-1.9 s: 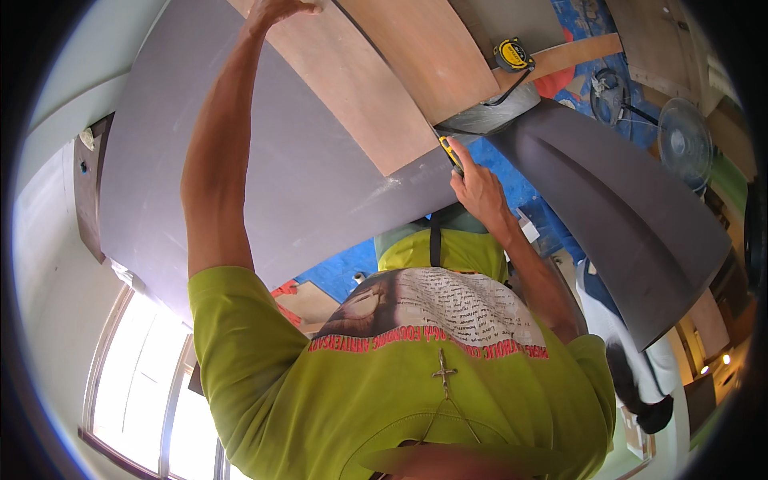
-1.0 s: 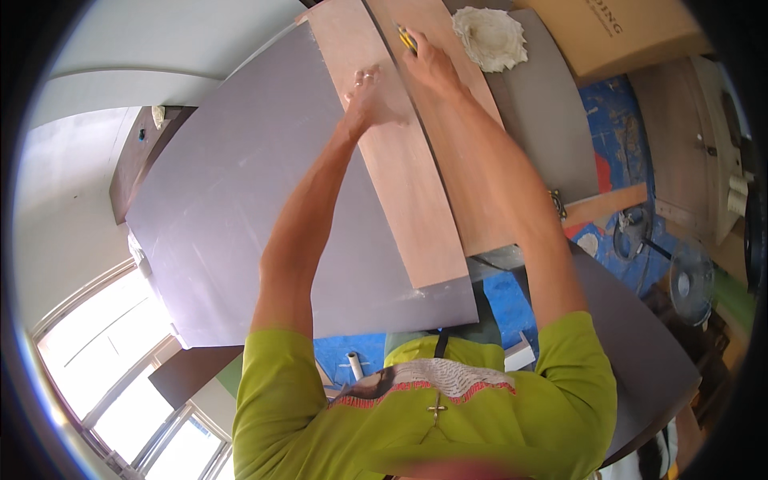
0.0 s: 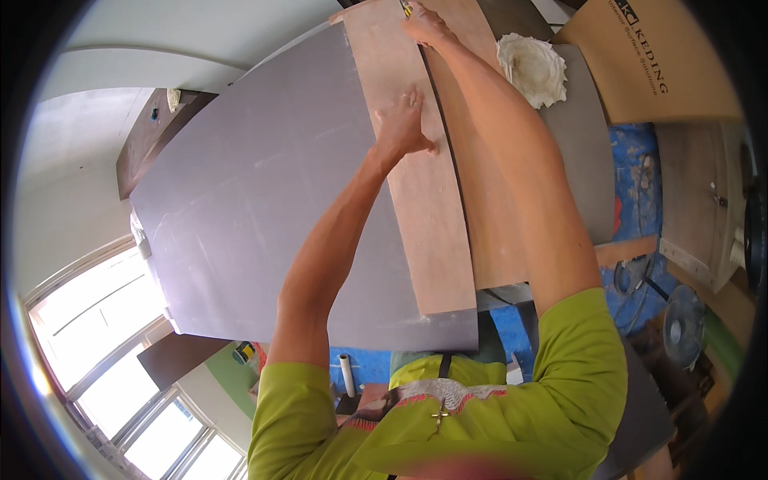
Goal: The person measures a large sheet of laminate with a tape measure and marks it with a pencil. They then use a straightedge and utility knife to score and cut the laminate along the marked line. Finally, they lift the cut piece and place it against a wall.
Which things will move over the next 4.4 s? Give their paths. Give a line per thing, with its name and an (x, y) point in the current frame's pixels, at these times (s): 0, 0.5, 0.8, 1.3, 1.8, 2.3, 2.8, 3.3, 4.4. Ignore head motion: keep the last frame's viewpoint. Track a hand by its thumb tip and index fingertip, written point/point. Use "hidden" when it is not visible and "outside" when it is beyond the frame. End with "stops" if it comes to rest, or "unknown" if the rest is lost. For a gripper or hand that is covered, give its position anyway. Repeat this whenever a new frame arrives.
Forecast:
yellow utility knife: (408, 10) (418, 36) (426, 61) (449, 130) (469, 218) (478, 278) (480, 306) (482, 316) (332, 88)
long plywood straightedge: (412, 158) (417, 164) (416, 162) (418, 170) (418, 181) (416, 190) (415, 193) (414, 192) (435, 166)
left hand: (430, 155)/(418, 91) (429, 150)/(416, 90) (428, 146)/(419, 83) (427, 141)/(415, 81) (421, 136)/(408, 74) (417, 133)/(401, 72) (417, 134)/(403, 71) (417, 131)/(404, 69) (438, 150)/(421, 105)
right hand: (406, 14)/(408, 9) (416, 48)/(421, 30) (423, 76)/(433, 53) (448, 150)/(456, 119) (469, 234)/(477, 202) (476, 299)/(486, 268) (477, 324)/(488, 295) (479, 336)/(490, 307) (347, 101)/(331, 78)

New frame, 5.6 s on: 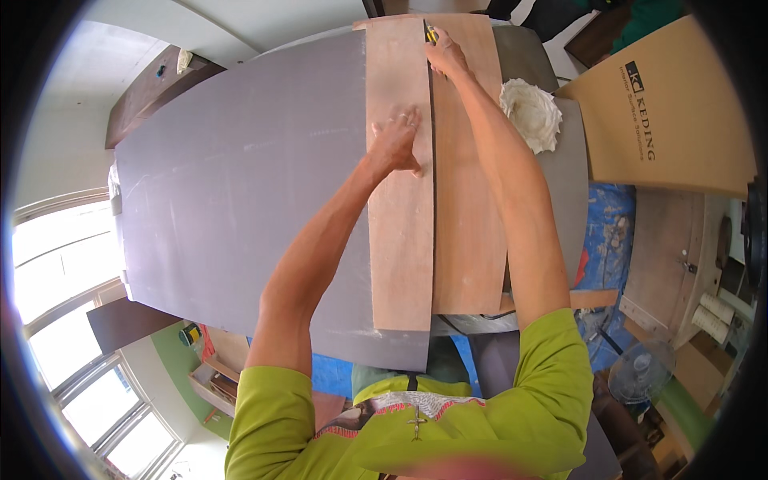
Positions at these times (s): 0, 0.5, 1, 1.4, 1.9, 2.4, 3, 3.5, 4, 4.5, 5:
yellow utility knife: (431, 35) (430, 42) (434, 87) (439, 160) (439, 263) (435, 325) (483, 329) (499, 252) stops
long plywood straightedge: (401, 174) (401, 177) (404, 191) (403, 201) (403, 203) (398, 210) (394, 200) (403, 183) (394, 199) (433, 214) (528, 187)
left hand: (415, 174)/(415, 118) (413, 174)/(417, 114) (413, 164)/(418, 105) (414, 166)/(417, 106) (411, 157)/(412, 97) (409, 155)/(410, 94) (408, 155)/(409, 94) (392, 177)/(360, 147) (355, 199)/(361, 194) (396, 198)/(403, 192) (434, 272)/(421, 250)
right hand: (425, 44)/(435, 30) (426, 54)/(437, 38) (430, 99)/(442, 80) (433, 179)/(448, 151) (434, 275)/(450, 247) (428, 340)/(445, 312) (472, 343)/(494, 320) (445, 267)/(462, 248) (411, 264)/(423, 247) (452, 252)/(461, 242) (534, 211)/(542, 210)

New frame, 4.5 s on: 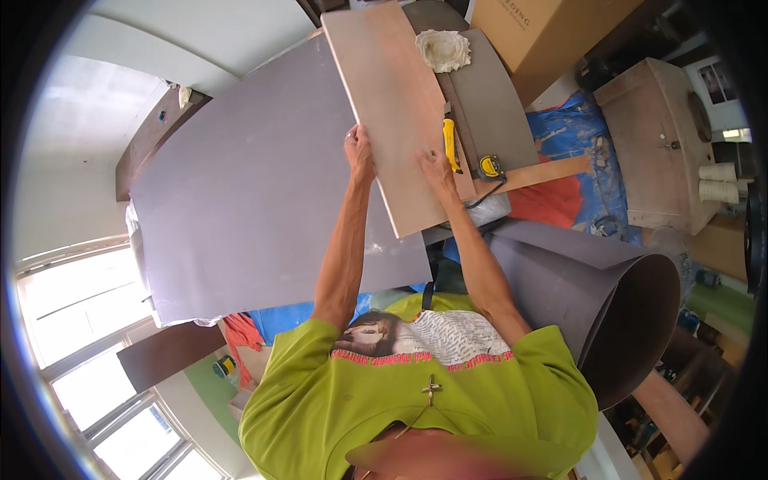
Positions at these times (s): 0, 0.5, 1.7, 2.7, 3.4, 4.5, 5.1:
long plywood straightedge: (382, 114) (442, 75) (409, 101) stops
large grey laminate sheet: (254, 192) (254, 192) (271, 204) (249, 216) (263, 209) (203, 276) (184, 285)
left hand: (361, 125)/(367, 125) (411, 183)/(395, 167) (404, 184)/(390, 161) (347, 239)/(340, 208) (304, 307)/(292, 293) (285, 339)/(254, 320) (169, 329)/(170, 329)
right hand: (415, 153)/(426, 154) (469, 106)/(483, 111) (424, 178)/(422, 179) (410, 211)/(400, 199) (439, 240)/(441, 225) (246, 233)/(247, 208) (113, 303)/(113, 290)

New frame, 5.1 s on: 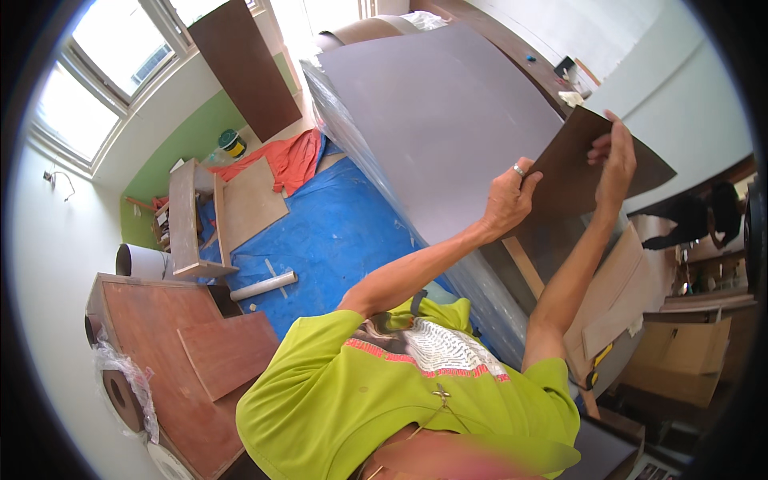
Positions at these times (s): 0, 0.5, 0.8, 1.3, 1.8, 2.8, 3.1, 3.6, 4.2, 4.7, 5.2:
large grey laminate sheet: (444, 126) (442, 124) (434, 128) (432, 133) (432, 167) (456, 168) (460, 154) (455, 151) (448, 143) (426, 105) (426, 105)
left hand: (538, 176)/(532, 174) (545, 158)/(542, 152) (513, 156)/(513, 152) (384, 106)/(413, 93) (338, 95)/(338, 104) (325, 82)/(326, 85) (318, 85)/(317, 89) (333, 86)/(334, 92) (329, 105)/(331, 112) (282, 127)/(284, 133) (273, 107)/(276, 111)
right hand: (615, 129)/(608, 120) (600, 205)/(612, 207) (651, 206)/(639, 201) (639, 174)/(627, 177) (476, 363)/(471, 354) (531, 340)/(528, 331) (553, 320)/(548, 310) (488, 300)/(487, 289) (420, 282)/(415, 279) (352, 181)/(349, 191) (270, 19)/(268, 25)

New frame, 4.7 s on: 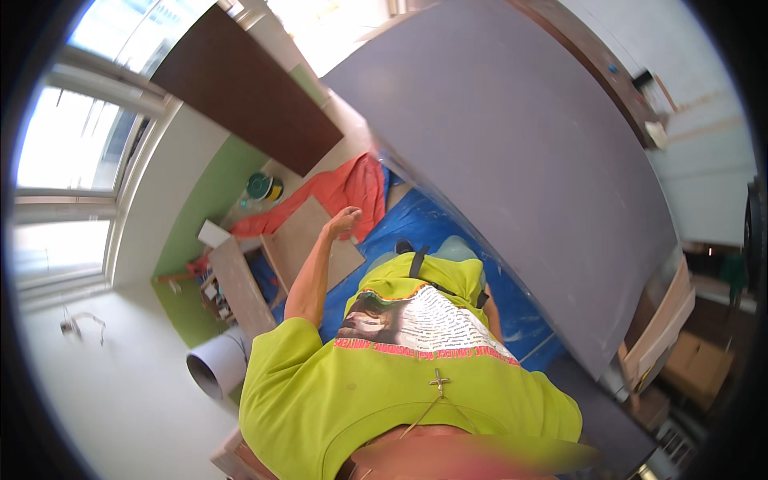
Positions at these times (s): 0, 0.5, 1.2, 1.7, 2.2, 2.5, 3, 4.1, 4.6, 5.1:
left hand: (362, 209)/(362, 209) (337, 179)/(338, 178) (254, 185)/(257, 189) (253, 109)/(257, 109) (282, 32)/(289, 30) outside outside outside outside (554, 15)/(557, 17)
right hand: (470, 273)/(461, 274) (334, 91)/(326, 96) outside/(192, 1) (287, 53)/(297, 49) (338, 46)/(347, 45) (357, 62)/(364, 66) (376, 39)/(379, 46) outside (527, 28)/(534, 35) (555, 50)/(563, 61)

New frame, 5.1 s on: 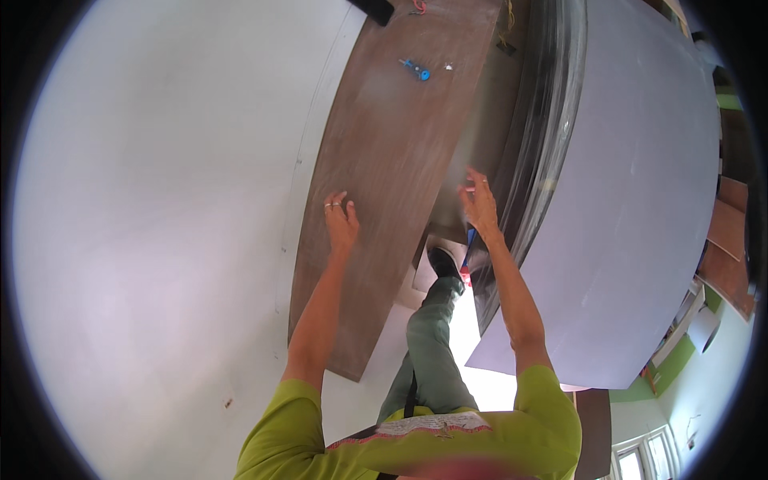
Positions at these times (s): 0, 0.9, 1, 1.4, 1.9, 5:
black smartphone: (373, 7) (364, 9) (360, 9) (396, 156) (450, 252) (384, 344)
left hand: (349, 204)/(342, 194) (354, 199)/(343, 184) (354, 198)/(343, 184) (353, 191)/(343, 180) (383, 231)/(381, 221) (340, 313)/(393, 290)
right hand: (457, 188)/(466, 168) (363, 32)/(378, 0) (362, 37)/(380, 7) (380, 184)/(413, 155) (428, 276)/(463, 241) unknown

